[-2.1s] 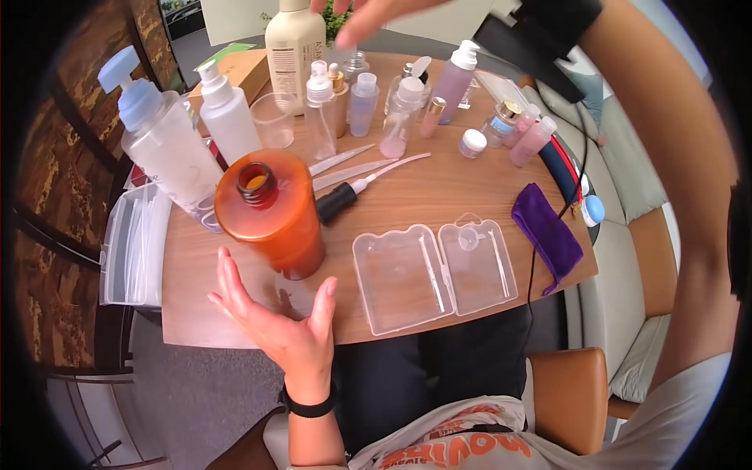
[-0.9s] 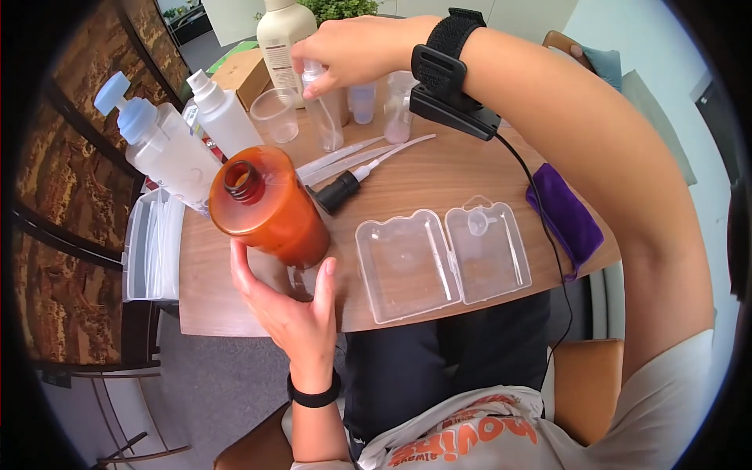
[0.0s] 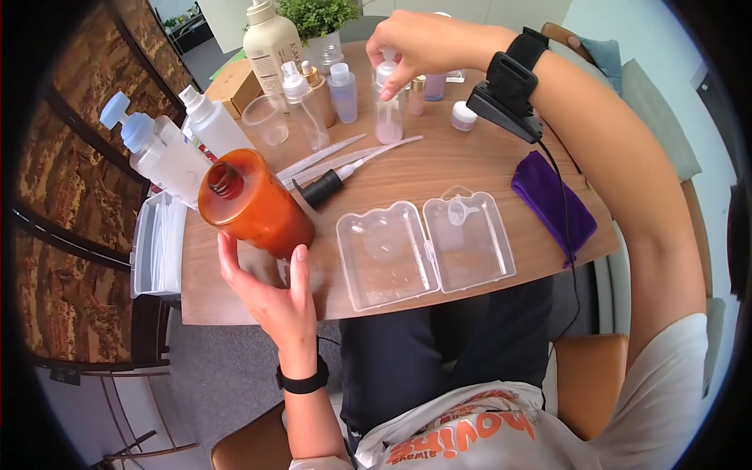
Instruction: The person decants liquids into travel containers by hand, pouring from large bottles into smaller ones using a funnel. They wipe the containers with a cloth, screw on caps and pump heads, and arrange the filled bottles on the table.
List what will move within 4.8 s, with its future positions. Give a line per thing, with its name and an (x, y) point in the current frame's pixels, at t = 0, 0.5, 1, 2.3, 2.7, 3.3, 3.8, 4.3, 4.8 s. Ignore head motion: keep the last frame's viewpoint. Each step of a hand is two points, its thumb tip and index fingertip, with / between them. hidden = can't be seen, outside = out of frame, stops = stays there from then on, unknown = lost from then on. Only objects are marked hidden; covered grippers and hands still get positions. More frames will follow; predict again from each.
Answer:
small clear bottle with pink liquid: (389, 110) (478, 153) (486, 154) (464, 160) (471, 163) (480, 160) (473, 156) (479, 167) (475, 163)
white pump head with dip tube: (388, 67) (495, 108) (508, 116) (470, 119) (478, 121) (490, 112) (518, 127) (494, 142) (468, 157)
left hand: (300, 247)/(222, 236) (295, 248)/(218, 241) (279, 286)/(197, 276) (489, 151)/(466, 125) (505, 147)/(493, 115) (515, 123)/(476, 130) (518, 135)/(534, 112) (482, 169)/(512, 145) (470, 177)/(478, 147)
right hand: (390, 100)/(384, 64) (489, 138)/(497, 106) (496, 137)/(482, 69) (491, 160)/(467, 117) (494, 168)/(461, 131) (493, 168)/(469, 138) (490, 172)/(472, 135) (492, 184)/(474, 145) (485, 186)/(475, 144)

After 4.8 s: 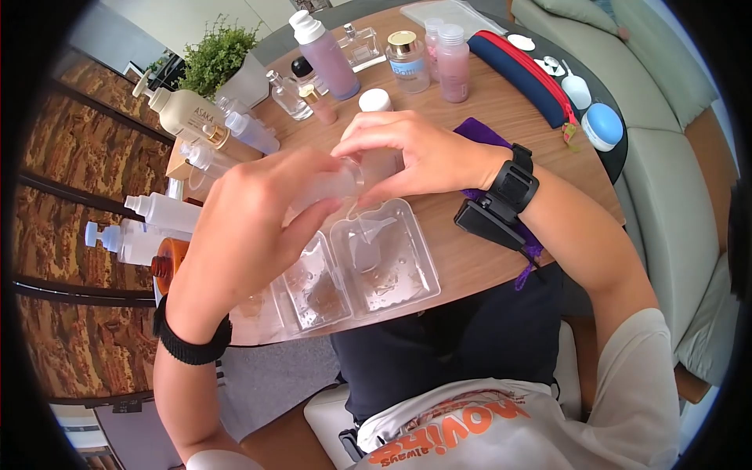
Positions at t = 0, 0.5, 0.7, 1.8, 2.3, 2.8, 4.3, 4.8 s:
small clear bottle with pink liquid: (371, 168) (372, 170) (367, 162) (354, 164) stops
white pump head with dip tube: (311, 190) (324, 182) (309, 190) (231, 257) (197, 262) (223, 307) (290, 211) (293, 209)
left hand: (316, 212)/(318, 175) (315, 198)/(331, 167) (316, 195)/(300, 183) (237, 272)/(214, 251) (212, 272)/(183, 247) (226, 325)/(210, 297) (290, 224)/(271, 208) (271, 298)/(258, 305)
right hand: (363, 203)/(333, 162) (364, 199)/(339, 158) (367, 191)/(339, 151) (357, 193)/(331, 144) (358, 194)/(329, 148) (356, 187)/(327, 144) (356, 187)/(335, 136) (358, 183)/(333, 139)

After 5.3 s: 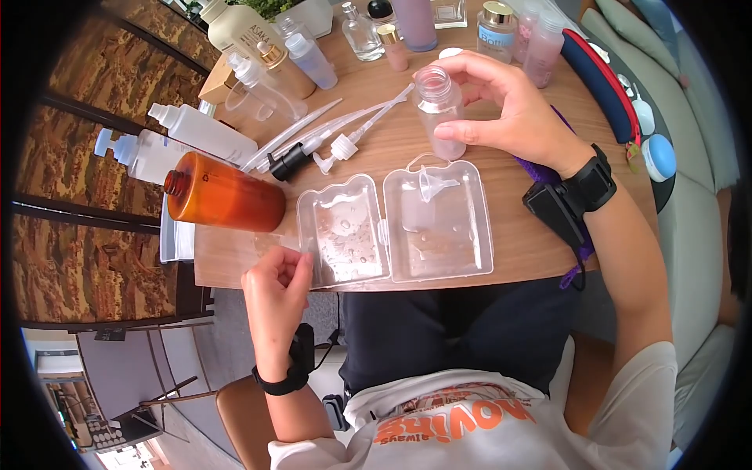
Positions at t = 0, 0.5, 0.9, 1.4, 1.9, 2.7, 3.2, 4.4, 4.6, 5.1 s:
clear plastic case lid: (342, 231) (312, 185) (424, 242) (420, 254) (330, 229) (344, 234) stops
left hand: (305, 256)/(302, 268) (267, 242)/(258, 245) (340, 245)/(332, 242) (340, 244)/(330, 247) (292, 254)/(294, 272) (309, 244)/(293, 247) (436, 198)/(418, 200) (320, 232)/(313, 242) (381, 276)/(368, 284) (402, 279)/(386, 291)

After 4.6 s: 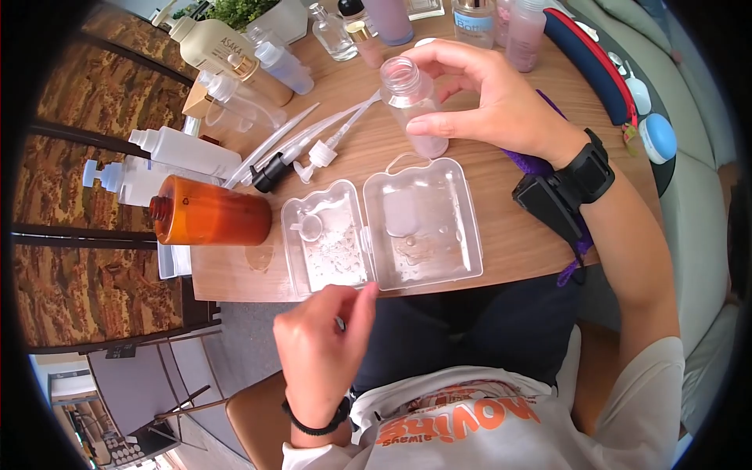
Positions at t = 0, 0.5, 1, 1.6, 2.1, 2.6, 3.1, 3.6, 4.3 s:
small clear bottle with pink liquid: (416, 109) (416, 111) (415, 108) (420, 102) (425, 93) (366, 141) (279, 249) stops
clear plastic case base with handle: (422, 224) (422, 224) (423, 219) (426, 219) (358, 230) (244, 230) (174, 185) (170, 172) (168, 166)
left hand: (364, 286)/(352, 295) (388, 287)/(373, 300) (399, 280)/(380, 306) (398, 274)/(386, 296) (326, 296)/(329, 313) (211, 300)/(217, 315) (135, 266)/(144, 282) (130, 254)/(133, 271) (130, 248)/(128, 265)
right hand: (412, 128)/(395, 66) (411, 129)/(396, 68) (412, 129)/(395, 66) (413, 117)/(405, 61) (420, 97)/(410, 47) (373, 153)/(343, 83) (290, 272)/(250, 206) (289, 267)/(262, 203) (287, 267)/(261, 205)

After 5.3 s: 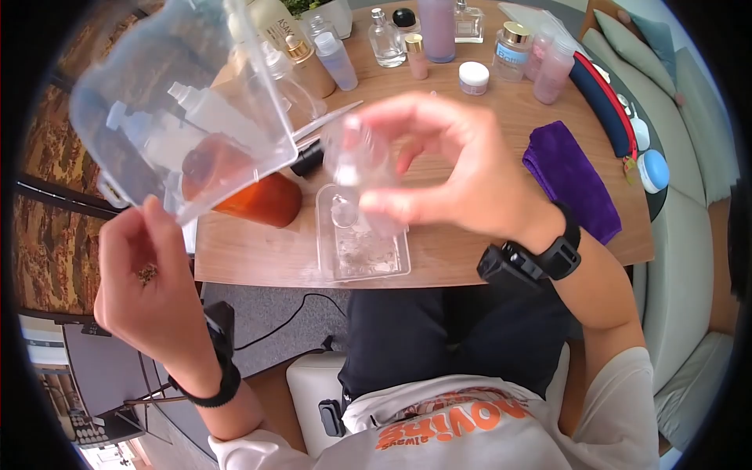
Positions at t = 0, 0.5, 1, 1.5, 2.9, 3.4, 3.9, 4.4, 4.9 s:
small clear bottle with pink liquid: (368, 179) (464, 74) (448, 137) (460, 152) (450, 162) (451, 167) (455, 169) (462, 177) (466, 175)
clear plastic case lid: (363, 235) (363, 235) (363, 235) (363, 235) (365, 226) (370, 228) (384, 222) stops
clear plastic case base with handle: (186, 112) (466, 214) (476, 229) (462, 222) stops
small clear funnel: (344, 211) (344, 211) (344, 211) (344, 211) (344, 211) (344, 211) (354, 217) (357, 220) (421, 154)
left hand: (160, 205)/(160, 222) (433, 249)/(418, 267) (428, 241)/(405, 244) (425, 247)/(407, 253) (327, 221)/(319, 213) (328, 220)/(318, 214) (349, 225)/(342, 207) (355, 229)/(344, 223) (410, 176)/(378, 132)
right hand: (370, 197)/(356, 123) (466, 73)/(462, 21) (451, 145)/(427, 70) (471, 168)/(442, 94) (463, 182)/(442, 123) (466, 190)/(446, 132) (468, 192)/(442, 141) (474, 207)/(446, 155) (481, 207)/(447, 133)

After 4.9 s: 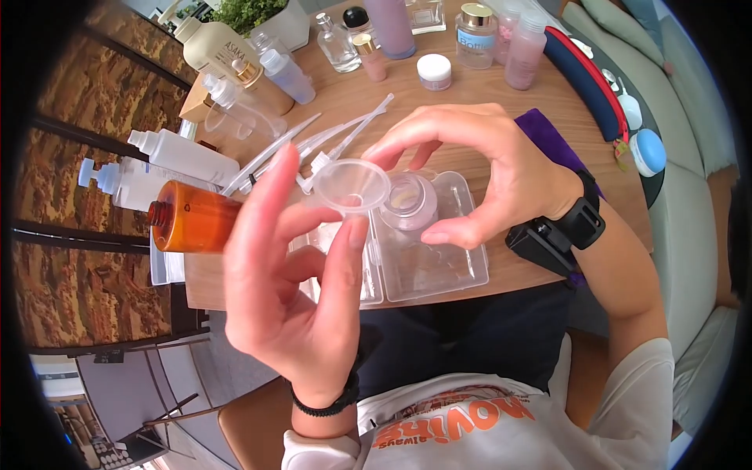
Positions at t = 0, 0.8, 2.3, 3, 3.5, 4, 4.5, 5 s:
small clear funnel: (351, 188) (408, 182) (408, 190) stops
left hand: (336, 218)/(289, 182) (409, 218)/(399, 169) (234, 213)/(185, 214) (234, 213)/(185, 213) unknown
right hand: (430, 235)/(378, 159) (431, 225)/(396, 173) (426, 239)/(376, 158) (421, 240)/(385, 161) (426, 233)/(376, 135) (434, 229)/(396, 141) (429, 226)/(389, 150) (428, 235)/(384, 160)

